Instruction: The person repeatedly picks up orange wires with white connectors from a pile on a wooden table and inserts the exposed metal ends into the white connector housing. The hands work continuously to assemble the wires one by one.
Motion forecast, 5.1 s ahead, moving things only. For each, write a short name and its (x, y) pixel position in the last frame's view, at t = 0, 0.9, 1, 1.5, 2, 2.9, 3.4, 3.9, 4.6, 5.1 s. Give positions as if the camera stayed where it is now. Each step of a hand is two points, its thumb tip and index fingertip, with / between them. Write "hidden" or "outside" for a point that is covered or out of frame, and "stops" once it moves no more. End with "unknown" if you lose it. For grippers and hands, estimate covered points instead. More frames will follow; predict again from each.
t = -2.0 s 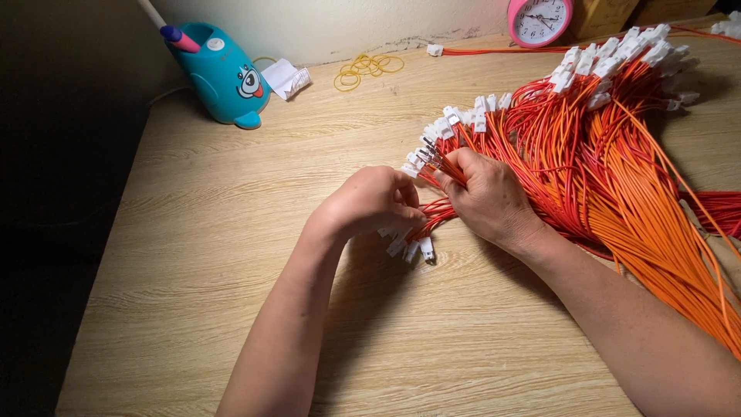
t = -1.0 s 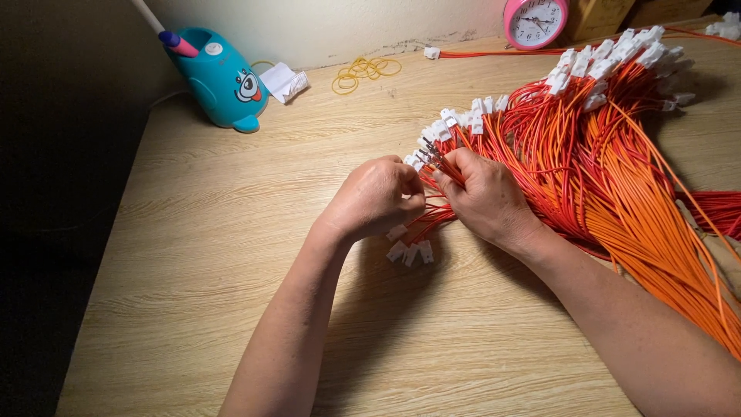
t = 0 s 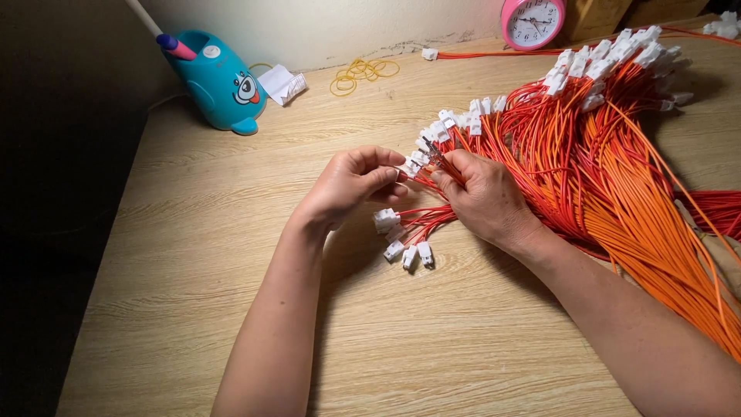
white connector with red wires: hidden (392, 164) (393, 162) (401, 168) (403, 169) (407, 168) (409, 169) (410, 168) stops
left hand: (396, 174)/(403, 164) (393, 169)/(404, 158) (394, 166)/(402, 160) (402, 167)/(410, 167) (405, 171)/(411, 168) (408, 170)/(413, 166) (410, 173)/(415, 167) (414, 174)/(418, 168) (414, 169)/(417, 159) (414, 168)/(416, 158)

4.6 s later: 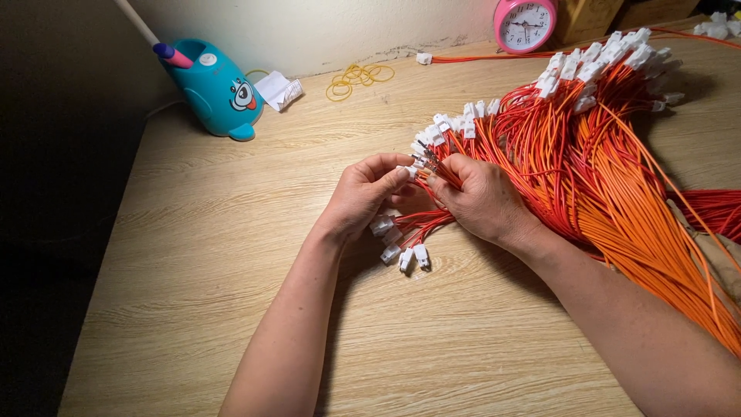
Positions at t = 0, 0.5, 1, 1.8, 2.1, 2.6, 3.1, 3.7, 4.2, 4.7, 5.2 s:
bunch of orange wires with metal terminals: (443, 171) (443, 171) (451, 156) (447, 160) stops
left hand: (409, 172)/(412, 162) (409, 171)/(411, 161) (410, 171)/(411, 159) (429, 185)/(429, 170) (428, 187)/(429, 177) (420, 181)/(423, 181) (403, 180)/(411, 166) (411, 175)/(417, 165) (415, 179)/(421, 168) (414, 182)/(425, 172) (415, 183)/(426, 174)
right hand: (438, 182)/(439, 188) (439, 181)/(442, 188) (427, 171)/(435, 183) (431, 179)/(437, 189) stops

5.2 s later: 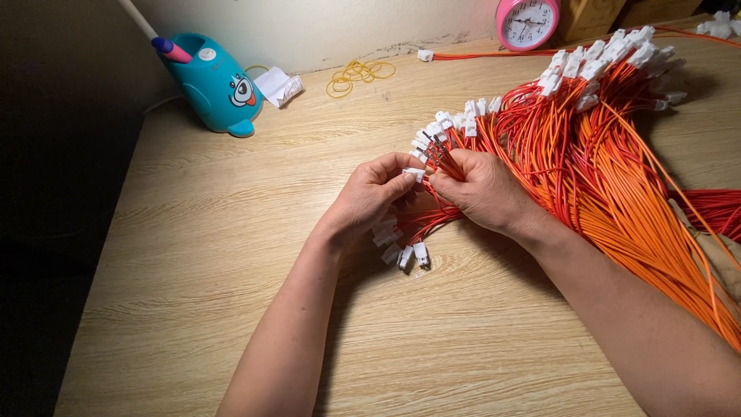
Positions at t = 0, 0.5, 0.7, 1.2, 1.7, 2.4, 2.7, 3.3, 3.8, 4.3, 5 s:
left hand: (416, 181)/(427, 172) (414, 181)/(424, 169) (412, 181)/(421, 170) (399, 173)/(409, 161) (399, 175)/(411, 159) (411, 172)/(415, 152) stops

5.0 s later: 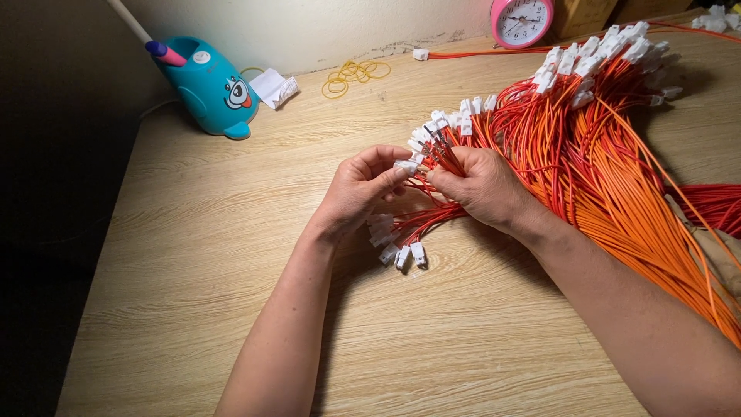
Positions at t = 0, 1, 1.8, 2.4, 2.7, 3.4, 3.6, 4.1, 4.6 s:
bunch of orange wires with metal terminals: (446, 158) (446, 163) (444, 170) (436, 169) (440, 166) (455, 147) (456, 148) (431, 180) (433, 175)
left hand: (407, 172)/(409, 156) (419, 183)/(422, 166) (412, 166)/(414, 149) (400, 160)/(402, 153) (406, 173)/(410, 166) (395, 166)/(394, 160) (404, 174)/(408, 164) (405, 181)/(427, 157) (404, 224)/(389, 209)
right hand: (427, 179)/(437, 189) (430, 181)/(436, 188) (423, 167)/(426, 164) (412, 175)/(418, 189) (421, 174)/(419, 182) (436, 154)/(439, 161) (440, 155)/(442, 157) (428, 191)/(423, 188) (426, 183)/(428, 186)

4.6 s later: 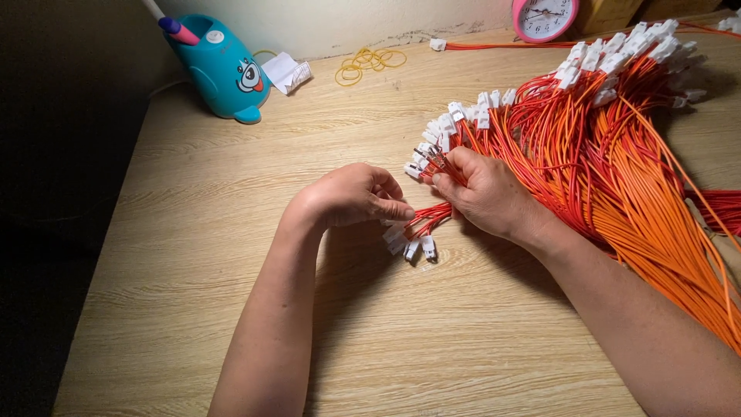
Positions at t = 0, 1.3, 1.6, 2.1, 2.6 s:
left hand: (417, 217)/(400, 201) (407, 163)/(412, 155) (409, 170)/(412, 147) (409, 166)/(414, 143) (417, 171)/(423, 152)

